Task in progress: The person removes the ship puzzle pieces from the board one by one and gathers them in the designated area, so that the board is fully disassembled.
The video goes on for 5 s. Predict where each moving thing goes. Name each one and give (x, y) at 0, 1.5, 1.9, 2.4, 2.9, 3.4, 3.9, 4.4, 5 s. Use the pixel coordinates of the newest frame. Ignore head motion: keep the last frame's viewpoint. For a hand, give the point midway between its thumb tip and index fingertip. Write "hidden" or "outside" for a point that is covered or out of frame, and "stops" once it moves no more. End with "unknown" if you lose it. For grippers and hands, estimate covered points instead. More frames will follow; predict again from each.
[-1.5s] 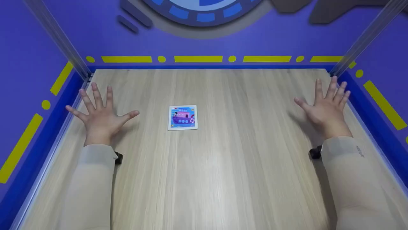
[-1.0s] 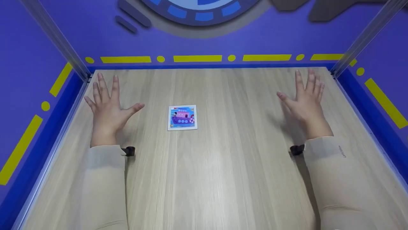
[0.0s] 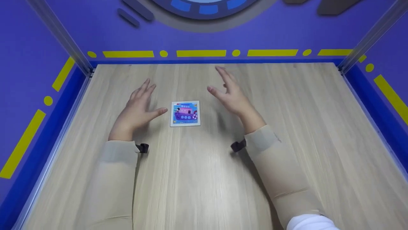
left hand: (164, 99) (176, 120) (177, 121) (178, 124) stops
right hand: (215, 80) (189, 115) (189, 117) (189, 119) (187, 119) (185, 117) (182, 112) stops

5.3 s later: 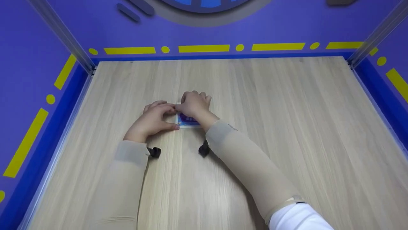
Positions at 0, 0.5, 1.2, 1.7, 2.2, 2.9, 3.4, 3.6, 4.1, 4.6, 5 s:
light blue corner puzzle piece with black mark: hidden (182, 108) (181, 109) (194, 96) (217, 88) (226, 85) stops
right hand: (182, 109) (186, 109) (186, 109) (199, 96) (223, 85) (233, 83) (231, 80) (225, 81) (207, 89) (191, 103) (190, 109)

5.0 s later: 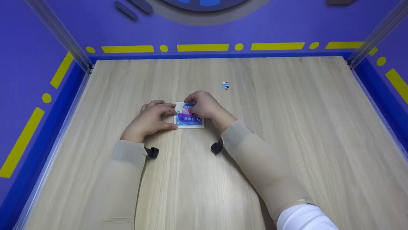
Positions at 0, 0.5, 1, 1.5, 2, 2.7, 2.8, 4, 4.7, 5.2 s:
blue and pink puzzle piece with ship cabin windows: (189, 107) (189, 107) (189, 107) (189, 107) (189, 105) (187, 107) (187, 107) (225, 77) (238, 77) (238, 83)
right hand: (189, 109) (189, 111) (189, 111) (189, 111) (189, 110) (190, 108) (190, 109) (232, 79) (246, 78) (245, 83)

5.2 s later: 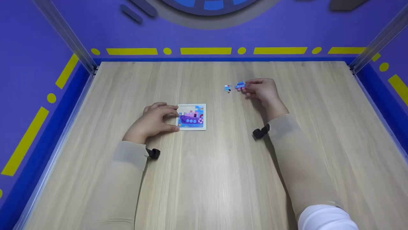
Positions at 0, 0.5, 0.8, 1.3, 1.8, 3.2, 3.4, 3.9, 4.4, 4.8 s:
right hand: (247, 87) (248, 89) (249, 89) (243, 85) (218, 85) (199, 110) (199, 112) (201, 115) stops

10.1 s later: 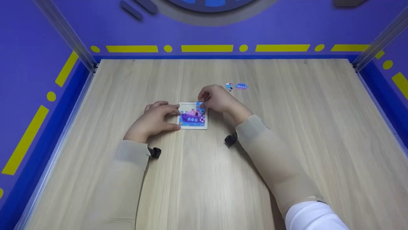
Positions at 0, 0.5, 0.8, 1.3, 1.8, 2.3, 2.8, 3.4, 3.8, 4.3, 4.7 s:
blue sky corner puzzle piece: (201, 105) (215, 97) (230, 86) (248, 74) (255, 74) (256, 79) (253, 86) (254, 86) (253, 87) (253, 87) hidden
right hand: (202, 106) (217, 97) (232, 87) (251, 73) (259, 74) (261, 79) (258, 85) (258, 86) (259, 86) (257, 82) (232, 81)

